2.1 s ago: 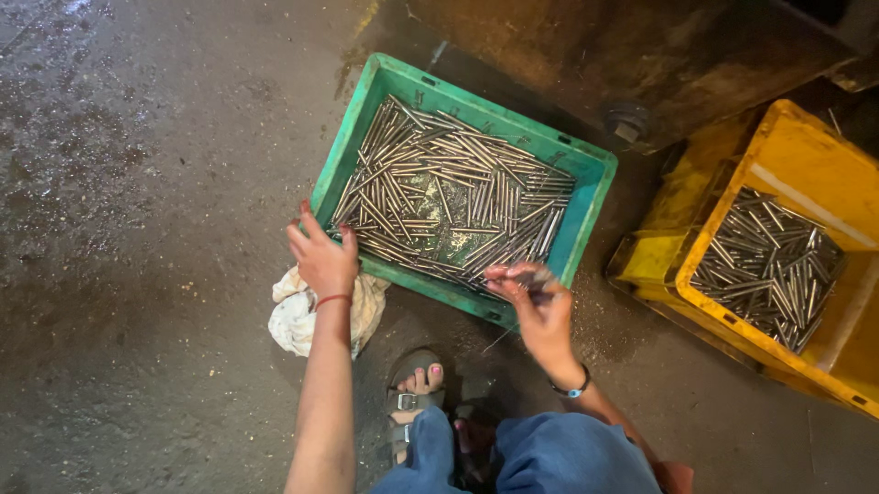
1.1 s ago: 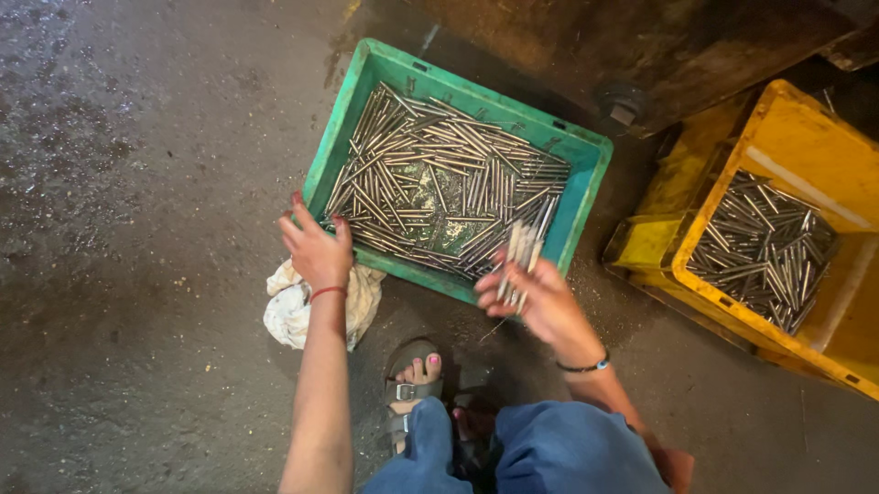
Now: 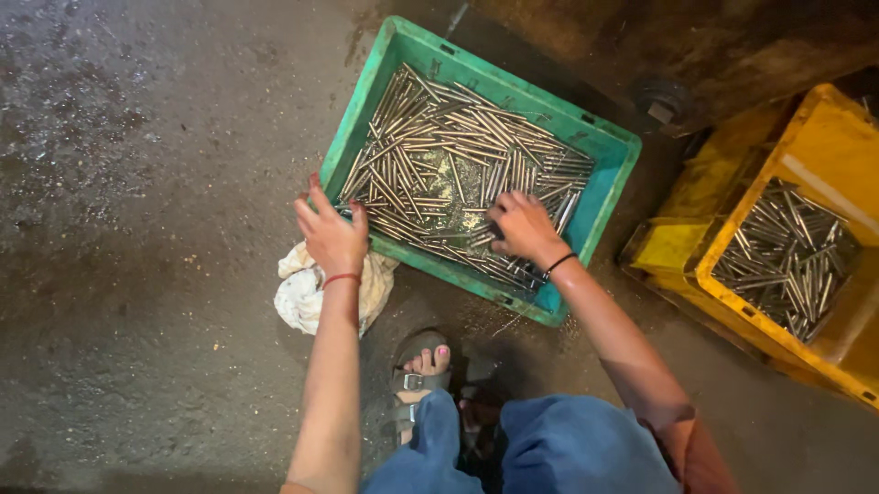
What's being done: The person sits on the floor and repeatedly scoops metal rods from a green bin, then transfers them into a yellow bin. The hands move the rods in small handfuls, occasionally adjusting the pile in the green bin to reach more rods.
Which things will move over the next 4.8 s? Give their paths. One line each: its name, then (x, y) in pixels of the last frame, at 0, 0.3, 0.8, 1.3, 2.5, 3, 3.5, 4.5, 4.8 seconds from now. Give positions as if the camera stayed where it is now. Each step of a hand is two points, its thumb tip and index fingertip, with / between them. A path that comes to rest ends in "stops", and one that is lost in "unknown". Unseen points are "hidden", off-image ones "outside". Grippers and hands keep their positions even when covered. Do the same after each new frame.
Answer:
handful of metal rods: hidden (518, 202) (539, 190) (553, 198) hidden hidden hidden hidden hidden
handful of metal rods: hidden hidden hidden hidden (549, 192) (555, 183) (670, 208) hidden hidden
right hand: (495, 246)/(493, 216) (499, 213)/(510, 203) (550, 187)/(539, 183) (537, 199)/(540, 186) (541, 210)/(533, 193) (547, 191)/(544, 178) (675, 212)/(678, 205) (561, 201)/(574, 164) (562, 197)/(570, 190)

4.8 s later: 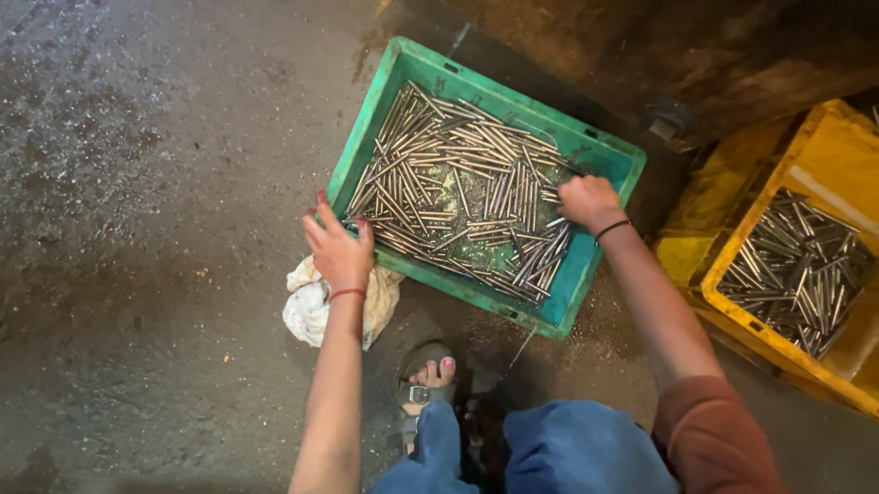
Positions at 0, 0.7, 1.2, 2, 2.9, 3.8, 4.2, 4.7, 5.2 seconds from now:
handful of metal rods: (574, 184) (570, 254) (577, 263) hidden hidden hidden hidden hidden hidden
handful of metal rods: hidden hidden hidden hidden hidden (503, 163) (539, 169) (783, 210) hidden
left hand: (361, 217)/(319, 190) (366, 216)/(321, 187) (451, 233)/(436, 202) (434, 233)/(424, 233) stops
right hand: (566, 210)/(574, 203) (564, 252)/(555, 243) (576, 264)/(569, 243) (492, 202)/(490, 174) (487, 192)/(480, 188) (485, 172)/(505, 161) (539, 170)/(540, 171) (725, 209)/(781, 202) (485, 190)/(500, 179)

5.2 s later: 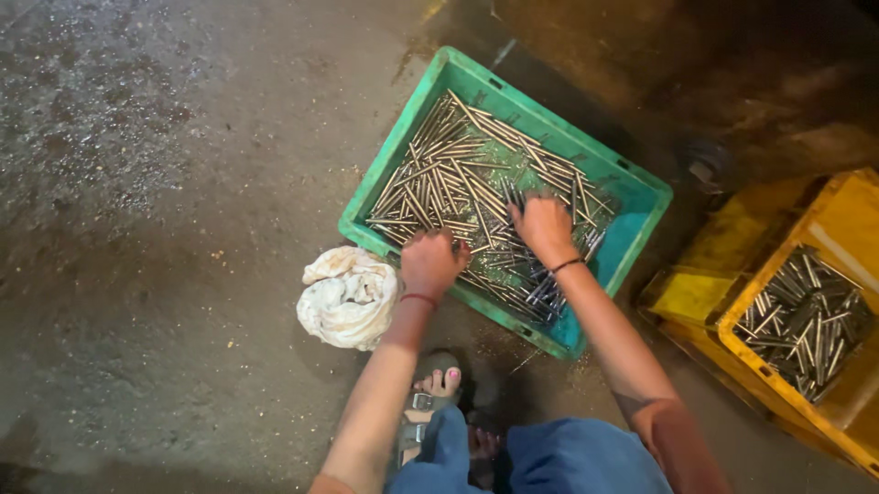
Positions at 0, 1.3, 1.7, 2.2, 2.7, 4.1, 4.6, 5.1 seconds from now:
handful of metal rods: hidden hidden hidden (500, 201) (534, 213) hidden hidden hidden
right hand: (514, 206)/(529, 198) (493, 212)/(495, 184) (500, 207)/(494, 180) (491, 210)/(498, 193) (533, 223)/(539, 226) (678, 254)/(674, 247) (545, 298)/(531, 289) (546, 293)/(540, 289)

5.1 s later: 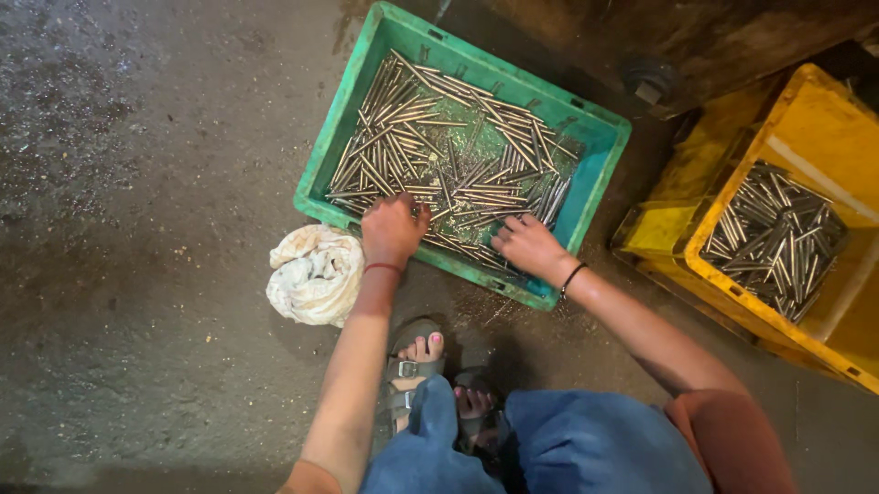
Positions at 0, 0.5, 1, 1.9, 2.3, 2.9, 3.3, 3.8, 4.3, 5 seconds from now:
handful of metal rods: (511, 231) (654, 188) hidden hidden hidden hidden hidden hidden hidden hidden
handful of metal rods: hidden hidden hidden hidden hidden (501, 248) (503, 244) (793, 237) hidden hidden
right hand: (511, 247)/(505, 245) (643, 190)/(646, 184) (540, 261)/(527, 245) (528, 253)/(516, 246) (497, 252)/(496, 235) (504, 267)/(503, 244) (498, 248)/(510, 240) (834, 242)/(791, 215) (494, 265)/(503, 247) (496, 266)/(500, 242)

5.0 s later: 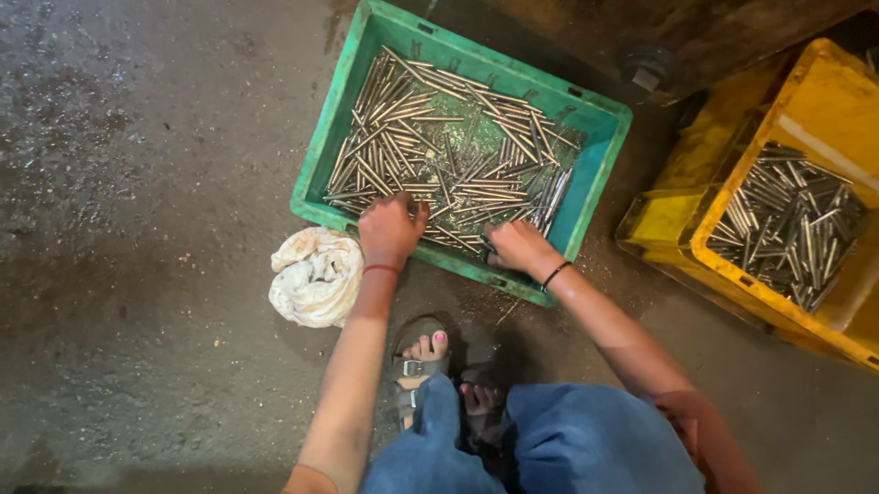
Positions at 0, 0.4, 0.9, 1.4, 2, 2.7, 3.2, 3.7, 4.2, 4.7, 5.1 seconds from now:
green plastic bin: (461, 150) (463, 151) (464, 154) (459, 148) (454, 174) (458, 168) (460, 168) (457, 164) (461, 170) (455, 164) (462, 165)
handful of metal rods: (494, 240) (516, 221) (854, 233) hidden hidden hidden hidden hidden hidden hidden hidden
left hand: (426, 204)/(409, 205) (425, 204)/(409, 207) (427, 206)/(410, 209) (422, 203)/(410, 202) (403, 201)/(387, 204) (401, 196)/(386, 202) (402, 196)/(386, 203) (400, 197)/(385, 204) (397, 198)/(383, 205) (392, 196)/(376, 204) (400, 189)/(385, 198)
right hand: (495, 259)/(498, 235) (516, 228)/(517, 215) outside/(853, 215) (613, 175)/(606, 163) (434, 126)/(434, 119) (394, 114)/(368, 93) (393, 105)/(360, 84) (393, 112)/(365, 89) (382, 112)/(367, 96) (397, 141)/(377, 116) (373, 151)/(386, 120)

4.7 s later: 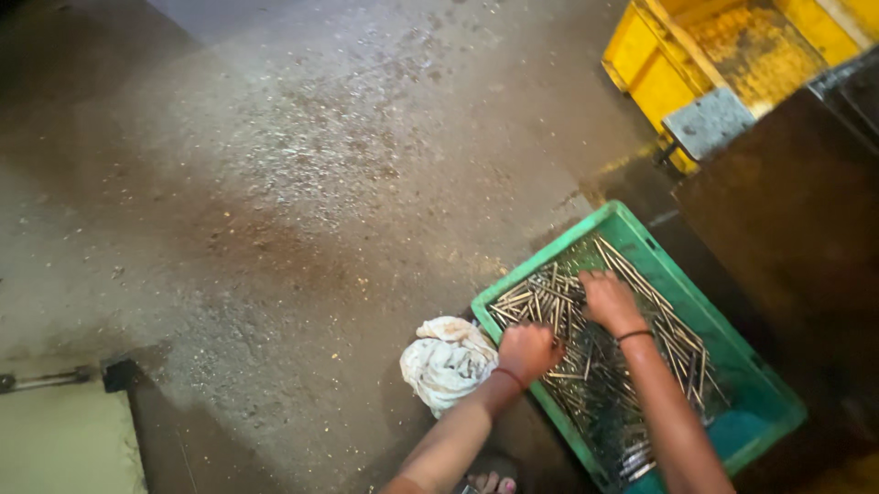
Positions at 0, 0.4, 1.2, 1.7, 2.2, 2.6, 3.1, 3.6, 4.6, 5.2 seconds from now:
green plastic bin: (635, 360) (648, 366) (651, 361) stops
handful of metal rods: hidden hidden hidden hidden hidden (650, 445) (662, 464) outside hidden hidden
handful of metal rods: hidden hidden hidden hidden hidden hidden (644, 424) (635, 415) (616, 396) (589, 385)
handful of metal rods: hidden hidden hidden hidden hidden hidden hidden hidden (638, 445) (671, 455)
left hand: (565, 350)/(544, 346) (577, 350)/(558, 348) (582, 349)/(565, 348) (626, 395)/(625, 379) (630, 417)/(627, 412) (635, 383)/(640, 384) (650, 440)/(648, 432) (639, 435)/(632, 439) (621, 369)/(624, 381) (596, 343)/(596, 364)
right hand: (587, 308)/(583, 280) (565, 304)/(589, 288) (626, 415)/(630, 390) (650, 472)/(663, 440) (665, 477)/(673, 462) (650, 462)/(654, 464) (658, 476)/(659, 470) outside (630, 467)/(635, 460) (676, 469)/(670, 463)

